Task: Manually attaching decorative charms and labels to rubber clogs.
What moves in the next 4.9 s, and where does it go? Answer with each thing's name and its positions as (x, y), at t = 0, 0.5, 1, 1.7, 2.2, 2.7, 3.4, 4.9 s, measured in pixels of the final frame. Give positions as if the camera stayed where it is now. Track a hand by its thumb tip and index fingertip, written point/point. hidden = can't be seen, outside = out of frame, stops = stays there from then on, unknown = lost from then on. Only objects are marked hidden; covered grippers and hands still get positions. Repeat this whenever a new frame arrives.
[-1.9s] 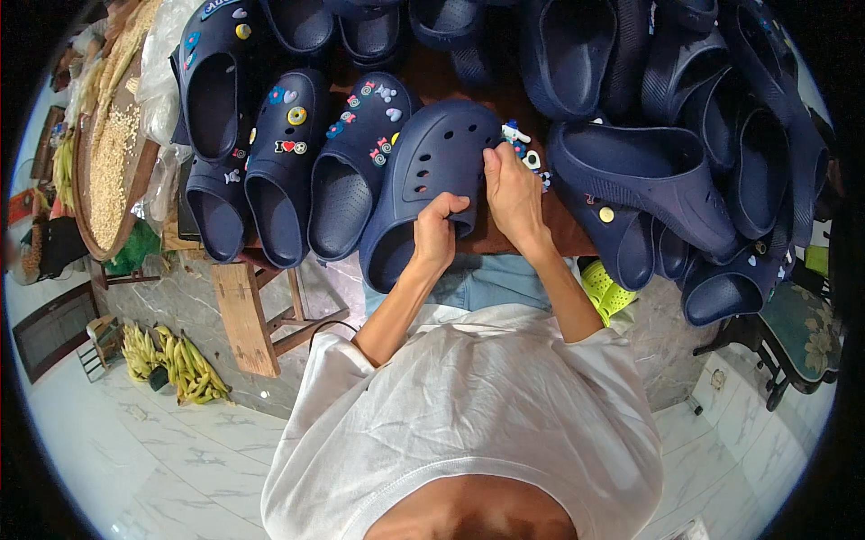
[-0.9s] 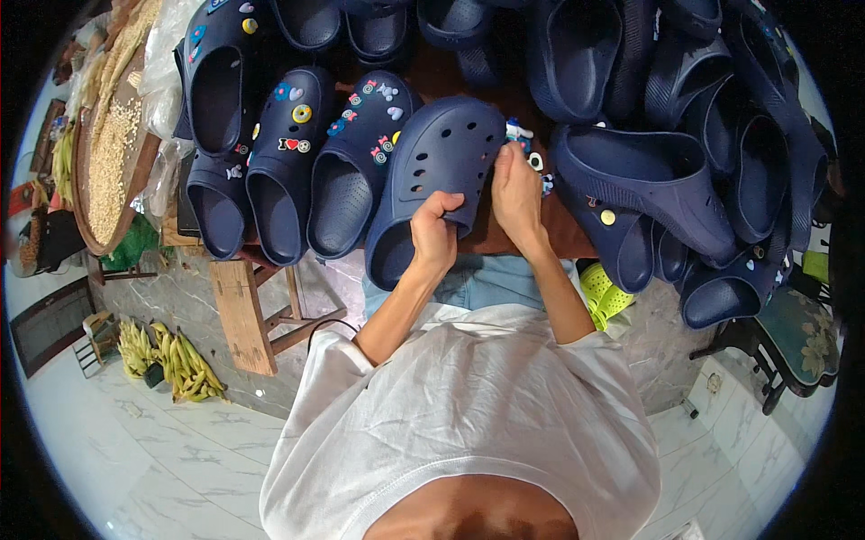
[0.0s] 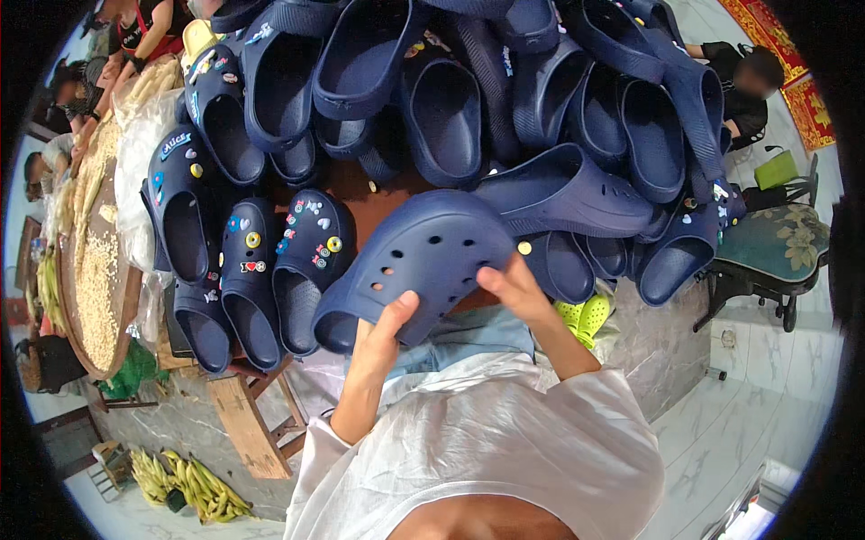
plain navy clog: (412, 267) (569, 123) (582, 135) (569, 134) stops
navy clog with candy charms: (311, 267) (311, 267) (311, 267) (311, 267) (311, 267) (311, 264) (347, 279) (335, 277)
round yellow charm: (334, 244) (334, 244) (334, 244) (334, 244) (334, 244) (342, 240) hidden (376, 252)
blue flower charm: (283, 246) (283, 246) (283, 246) (283, 246) (283, 246) (284, 243) (363, 264) (339, 268)
pink candy charm: (300, 205) (300, 205) (300, 205) (300, 205) (300, 205) (301, 204) (364, 214) (346, 217)
pale heart charm: (323, 223) (323, 223) (323, 223) (323, 223) (323, 223) (324, 222) hidden (363, 237)
left hand: (401, 292)/(396, 262) (460, 302)/(463, 258) (406, 244)/(390, 217) (390, 200)/(380, 183) (359, 277)/(351, 262) (308, 253)/(318, 253) (384, 271)/(371, 259) (351, 273)/(358, 269)
right hand: (472, 273)/(469, 226) (672, 183)/(639, 165) (646, 190)/(631, 175) (526, 256)/(521, 252) (436, 251)/(427, 229) (369, 260)/(362, 245) (385, 246)/(386, 239) (379, 257)/(384, 264)

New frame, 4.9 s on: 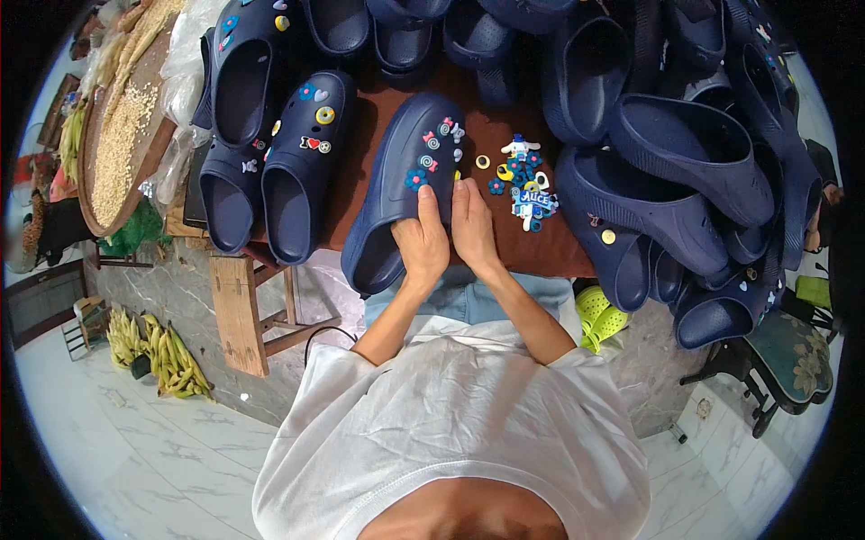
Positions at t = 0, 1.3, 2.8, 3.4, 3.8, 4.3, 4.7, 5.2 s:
blue flower charm: (415, 178) (414, 175) (413, 177) (401, 158) (410, 164) (390, 168) (395, 168) (398, 178)
pink candy charm: (445, 127) (445, 124) (442, 126) (436, 115) (446, 118) (423, 117) stops
left hand: (426, 189)/(430, 187) (431, 190)/(433, 188) (420, 199)/(433, 218) (398, 177)/(424, 183) (436, 181)/(441, 184) (404, 181)/(429, 190) (413, 181)/(438, 186) (418, 191)/(443, 198)
right hand: (458, 183)/(456, 192) (515, 159)/(517, 153) (458, 189)/(455, 205) (491, 179)/(490, 174) (463, 174)/(475, 182) (464, 167)/(467, 177) (456, 164)/(470, 179) (467, 169)/(470, 175)

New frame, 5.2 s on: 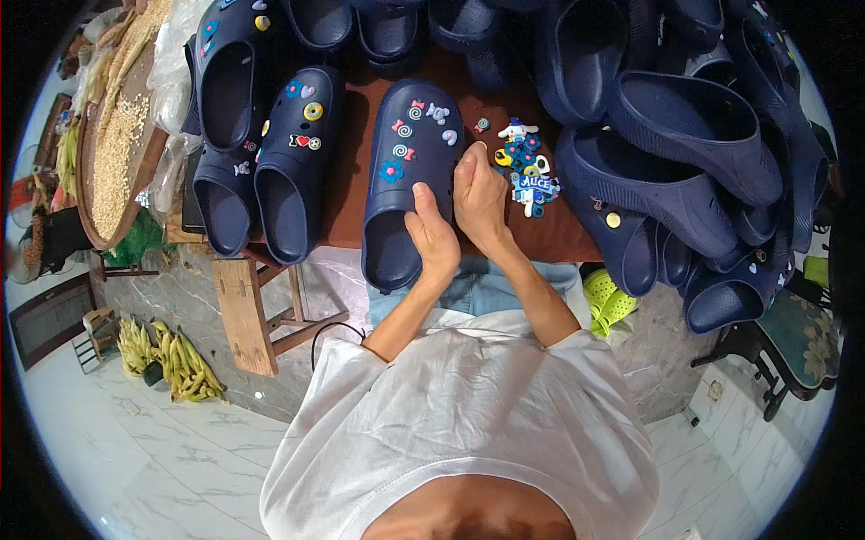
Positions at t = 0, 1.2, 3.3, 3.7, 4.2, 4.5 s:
navy clog with candy charms: (409, 180) (417, 176) (416, 202) stops
blue flower charm: (392, 170) (408, 158) (423, 204) (425, 194) (443, 198) (451, 197)
pink candy charm: (416, 111) (434, 106) (448, 143) (454, 138) hidden hidden
left hand: (413, 182)/(440, 187) (461, 187)/(449, 157) (464, 225)/(464, 197) (467, 215)/(462, 189) (455, 220)/(464, 215) (469, 215)/(471, 232)
right hand: (463, 156)/(467, 162) (450, 135)/(471, 125) (457, 158)/(473, 156) (487, 148)/(500, 150) (461, 138)/(484, 148) (477, 137)/(487, 140)

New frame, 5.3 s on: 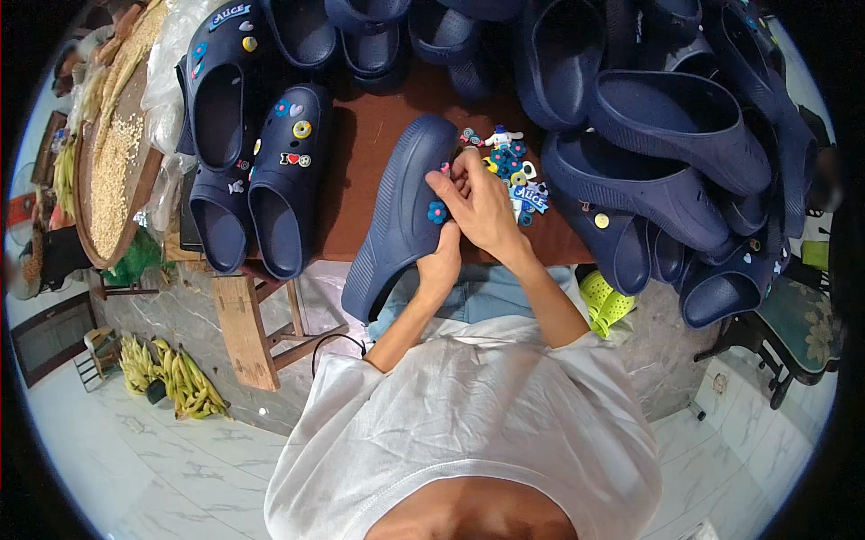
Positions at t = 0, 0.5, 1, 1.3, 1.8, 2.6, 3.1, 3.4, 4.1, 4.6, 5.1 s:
navy clog with candy charms: (400, 213) (399, 210) (386, 210) (378, 202) (393, 202) (435, 210) (422, 199) (409, 202) (510, 284) (617, 354) (596, 302)
left hand: (454, 218)/(448, 204) (453, 219)/(440, 199) (408, 224)/(419, 203) (402, 213)/(421, 195) (410, 207)/(422, 200) (449, 220)/(454, 204) (415, 206)/(429, 191) (386, 212)/(410, 192) (544, 300)/(533, 308) (543, 333)/(554, 324) (440, 255)/(446, 244)
right hand: (437, 175)/(459, 176) (462, 161)/(459, 170) (427, 203)/(461, 193) (434, 184)/(449, 187) (452, 183)/(451, 180) (470, 204)/(484, 206) (501, 178)/(499, 178) (494, 189)/(507, 166) (565, 342)/(593, 280) (624, 378)/(625, 366) (612, 322)/(615, 332)

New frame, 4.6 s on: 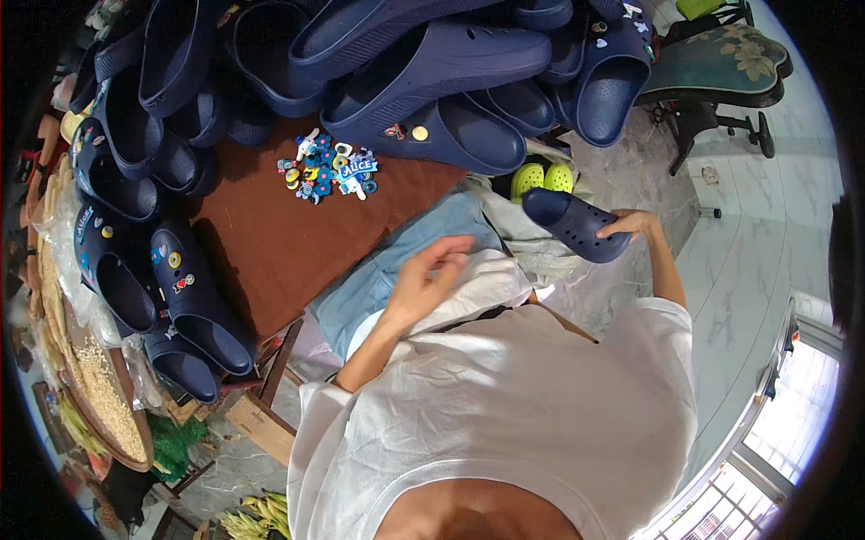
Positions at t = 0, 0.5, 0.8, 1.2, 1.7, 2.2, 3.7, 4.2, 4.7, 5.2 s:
navy clog with candy charms: (577, 224) (533, 197) (517, 183) hidden hidden hidden hidden hidden hidden hidden
navy clog with daisy charm: (195, 298) (195, 298) (195, 298) (195, 298) (197, 297) (272, 264) (281, 263) (280, 263) (273, 260) (269, 268)
red 'I love' charm: (184, 283) (184, 283) (184, 283) (184, 283) (190, 278) (277, 237) hidden hidden hidden hidden
round yellow charm: (174, 261) (174, 261) (174, 261) (174, 261) (176, 259) (261, 217) (285, 204) (286, 204) (281, 202) (273, 210)
blue flower charm: (154, 258) (154, 258) (154, 258) (154, 258) (156, 258) (229, 219) (256, 197) (255, 196) (253, 191) (241, 202)
left hand: (462, 262)/(470, 247) (337, 268)/(340, 256) (332, 263)/(332, 249) (257, 279)/(244, 266) (214, 300)/(201, 305) (311, 271)/(294, 267) (299, 243)/(293, 237) (295, 243)/(299, 238) (290, 243)/(288, 237) (294, 239)/(295, 231)
right hand: (600, 239)/(597, 228) (561, 201)/(571, 207) (554, 216)/(558, 211) (505, 210)/(501, 205) (372, 209)/(350, 186) (358, 203)/(340, 187) (306, 215)/(323, 218) (312, 207)/(323, 218) (307, 205)/(320, 215) (304, 218)/(319, 224)

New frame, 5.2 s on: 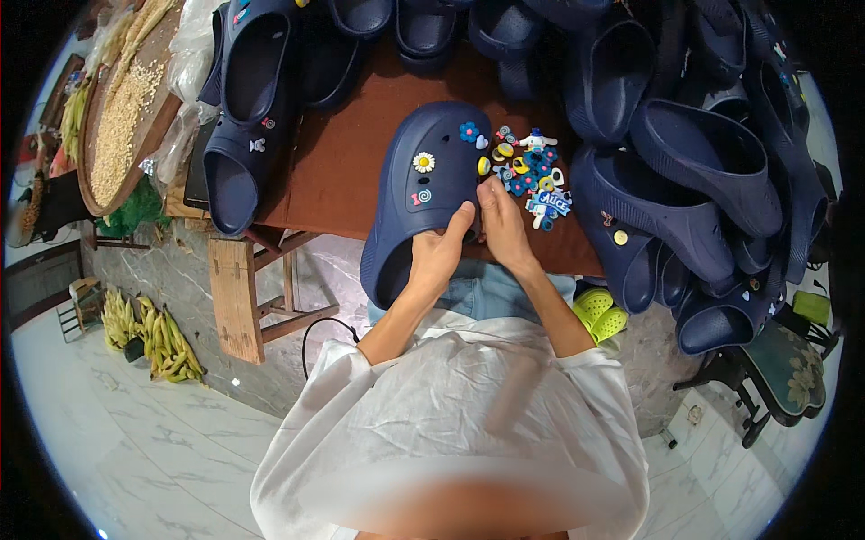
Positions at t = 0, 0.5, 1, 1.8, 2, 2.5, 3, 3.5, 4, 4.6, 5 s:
navy clog with daisy charm: (422, 198) (423, 195) (420, 193) (427, 198) (427, 197) (428, 197) (433, 193) (431, 197) (423, 209) (424, 214) (425, 216)
blue flower charm: (469, 131) (465, 128) (453, 124) (473, 130) (471, 130) (474, 131) (469, 129) (472, 131) (475, 142) (487, 148) hidden
left hand: (471, 203)/(470, 194) (459, 199)/(457, 198) (454, 191)/(450, 177) (481, 209)/(476, 202) (480, 209)/(475, 201) (482, 212)/(479, 205) (469, 206)/(467, 200) (471, 211)/(468, 196) (474, 225)/(470, 213) (488, 228)/(484, 216) (489, 230)/(484, 216)
right hand: (478, 188)/(478, 202) (509, 173)/(492, 186) (512, 169)/(532, 151) (485, 155)/(493, 166) (486, 155)/(491, 164) (481, 158)/(493, 170) (502, 154)/(503, 161) (517, 160)/(537, 149) (466, 151)/(486, 122) (476, 155)/(497, 136) (481, 147)/(494, 133)

